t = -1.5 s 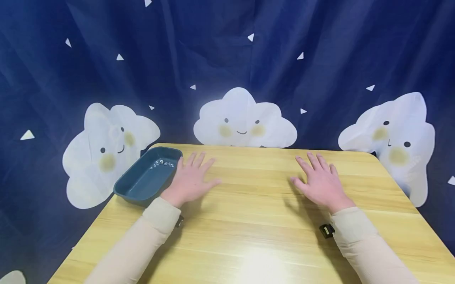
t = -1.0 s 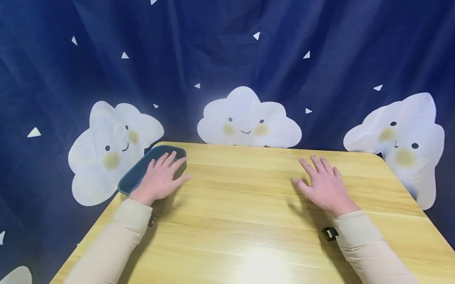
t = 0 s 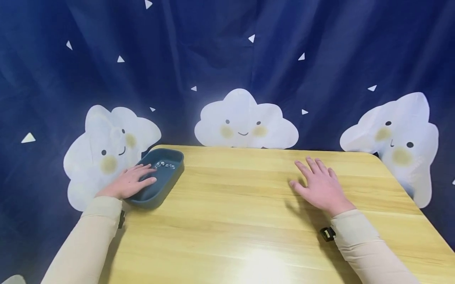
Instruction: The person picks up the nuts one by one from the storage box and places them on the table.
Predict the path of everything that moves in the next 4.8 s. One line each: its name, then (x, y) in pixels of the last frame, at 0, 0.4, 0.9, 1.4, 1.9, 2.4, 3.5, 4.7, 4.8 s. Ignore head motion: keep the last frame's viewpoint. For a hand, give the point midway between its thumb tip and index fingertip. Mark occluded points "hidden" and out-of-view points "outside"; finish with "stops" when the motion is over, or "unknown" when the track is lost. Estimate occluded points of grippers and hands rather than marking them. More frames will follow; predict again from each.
blue plastic storage box: (156, 177) (156, 178) (156, 179) (164, 175) (179, 173) (200, 173) (235, 188) (264, 199) (264, 199)
left hand: (152, 175) (152, 175) (152, 173) (158, 174) (171, 184) (190, 200) (214, 220) (247, 234) (247, 234)

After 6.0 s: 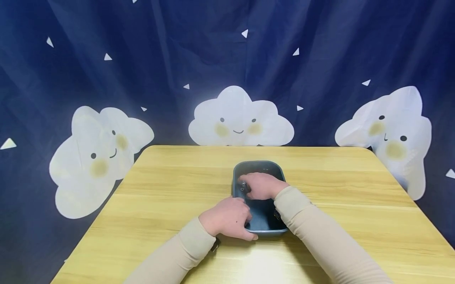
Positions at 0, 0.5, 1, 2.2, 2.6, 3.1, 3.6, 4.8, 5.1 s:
small metal nut: (242, 189) (244, 191) (247, 192) (284, 177) (294, 188) (295, 190) stops
right hand: (241, 189) (245, 194) (249, 197) (285, 178) (296, 187) (297, 191) (292, 182) (253, 180) (251, 181)

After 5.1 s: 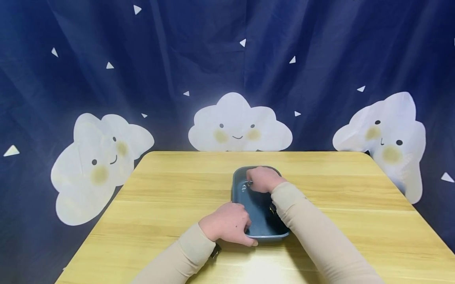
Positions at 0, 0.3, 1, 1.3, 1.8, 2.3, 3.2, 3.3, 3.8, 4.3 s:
small metal nut: hidden hidden (249, 185) (249, 183) (256, 173) (272, 170) (298, 185) (298, 188) (299, 193) (299, 194)
right hand: (251, 185) (248, 184) (251, 186) (251, 182) (259, 174) (272, 169) (299, 187) (299, 189) (301, 196) (299, 195)

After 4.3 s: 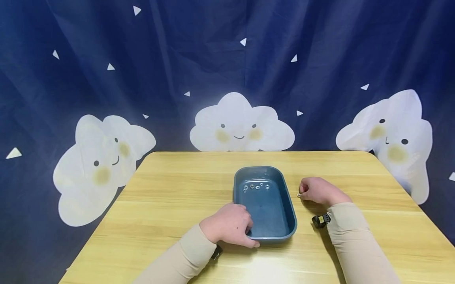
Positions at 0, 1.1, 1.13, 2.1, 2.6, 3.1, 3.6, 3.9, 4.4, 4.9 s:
right hand: (301, 196) (292, 184) (291, 184) (252, 184) (246, 189) (244, 192) (247, 196) (248, 197) (251, 196) (253, 192)

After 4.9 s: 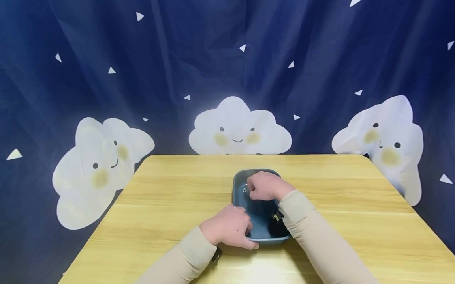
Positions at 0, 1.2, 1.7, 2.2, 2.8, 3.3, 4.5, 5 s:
small metal nut: (250, 192) (296, 188) (303, 195) stops
right hand: (252, 194) (297, 188) (305, 196) (302, 196) (297, 186) (289, 186) (246, 188) (244, 191)

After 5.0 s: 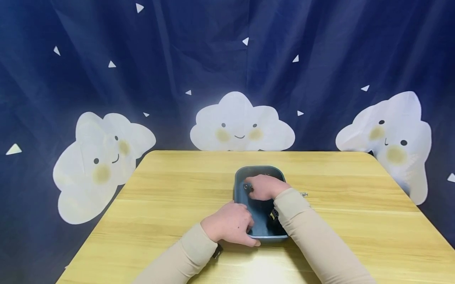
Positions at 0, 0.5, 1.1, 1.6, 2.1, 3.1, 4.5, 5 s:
small metal nut: (247, 187) (248, 191) (248, 196) (248, 194) (253, 187) (288, 176) (307, 193) (307, 194)
right hand: (246, 189) (247, 195) (248, 199) (248, 195) (254, 187) (289, 178) (310, 194) (307, 190)

